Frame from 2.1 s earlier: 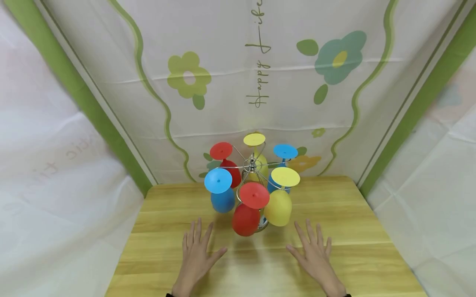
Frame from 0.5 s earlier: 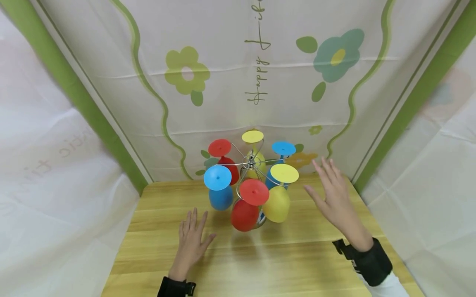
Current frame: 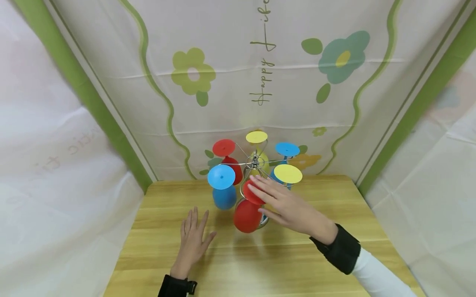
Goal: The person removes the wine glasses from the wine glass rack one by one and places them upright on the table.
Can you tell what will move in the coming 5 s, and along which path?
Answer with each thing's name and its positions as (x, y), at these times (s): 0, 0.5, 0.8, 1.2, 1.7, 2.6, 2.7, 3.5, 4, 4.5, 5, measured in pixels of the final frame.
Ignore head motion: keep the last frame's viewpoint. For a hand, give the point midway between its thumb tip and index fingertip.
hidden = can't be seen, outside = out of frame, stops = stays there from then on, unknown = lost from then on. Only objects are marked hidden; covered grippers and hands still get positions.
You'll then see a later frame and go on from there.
red plastic wine glass: (248, 212) (249, 213) (248, 217) (248, 217) (247, 217) (263, 216) (265, 218) (254, 234) (237, 239) (229, 234) (201, 216)
left hand: (210, 225) (210, 225) (209, 225) (208, 224) (207, 223) (207, 226) (208, 226) (212, 233) (223, 230) (228, 233) (201, 216)
right hand: (255, 203) (256, 204) (254, 206) (248, 205) (245, 196) (261, 203) (262, 205) (282, 209) (266, 223) (251, 232) (251, 236)

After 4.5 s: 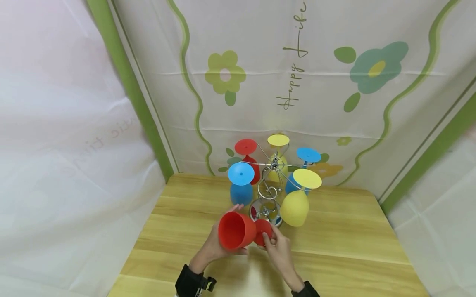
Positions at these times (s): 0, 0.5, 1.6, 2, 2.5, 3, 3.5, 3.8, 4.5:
red plastic wine glass: (242, 231) (217, 209) (191, 195) (191, 195) (191, 195) (191, 195) (191, 194) (190, 194) hidden
left hand: (243, 227) (218, 209) (190, 193) stops
right hand: (264, 231) (264, 235) (324, 220) (336, 188) (307, 189) (309, 186) (310, 189) stops

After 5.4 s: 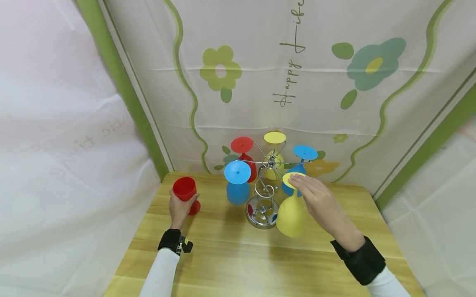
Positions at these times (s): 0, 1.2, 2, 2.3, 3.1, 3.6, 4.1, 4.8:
yellow plastic wine glass: (292, 210) (293, 208) (306, 206) (310, 209) (317, 225) (297, 238) (265, 223) (231, 222)
right hand: (300, 189) (298, 178) (309, 176) (314, 180) (335, 200) (327, 218) (292, 228) (248, 242)

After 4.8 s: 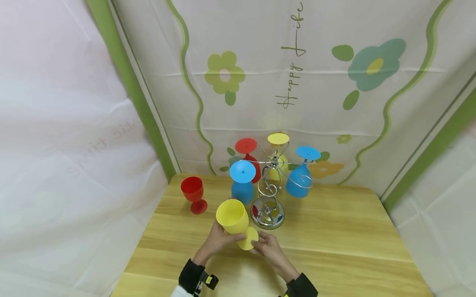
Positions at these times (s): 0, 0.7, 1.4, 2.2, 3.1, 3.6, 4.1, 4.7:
yellow plastic wine glass: (236, 221) (198, 207) (177, 207) stops
left hand: (238, 221) (201, 207) (176, 206) stops
right hand: (252, 240) (260, 239) (306, 224) (327, 153) (234, 179) (239, 176) (240, 180) (234, 175)

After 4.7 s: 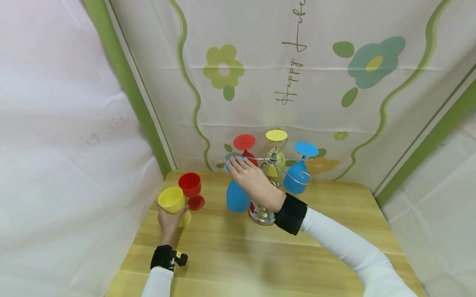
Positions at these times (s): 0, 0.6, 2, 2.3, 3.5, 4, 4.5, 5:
blue plastic wine glass: (238, 191) (236, 190) (247, 190) (250, 193) (245, 210) (226, 216) (224, 226) (231, 212)
right hand: (233, 172) (229, 166) (244, 163) (246, 166) (235, 184) (229, 200) (248, 198) (259, 198)

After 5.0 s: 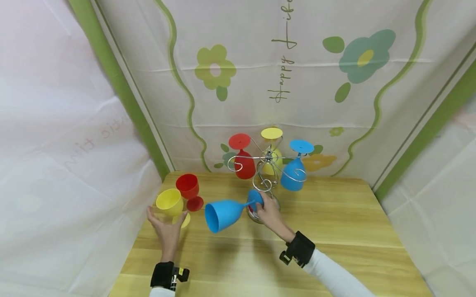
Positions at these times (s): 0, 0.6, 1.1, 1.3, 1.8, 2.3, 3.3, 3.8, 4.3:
blue plastic wine glass: (229, 212) (222, 204) (221, 205) (215, 202) (200, 206) stops
left hand: (165, 210) (212, 207) (219, 206) (212, 202) (198, 205) stops
right hand: (255, 197) (243, 209) (239, 216) (244, 215) (292, 214) (344, 167) (262, 149) (267, 156) (269, 151)

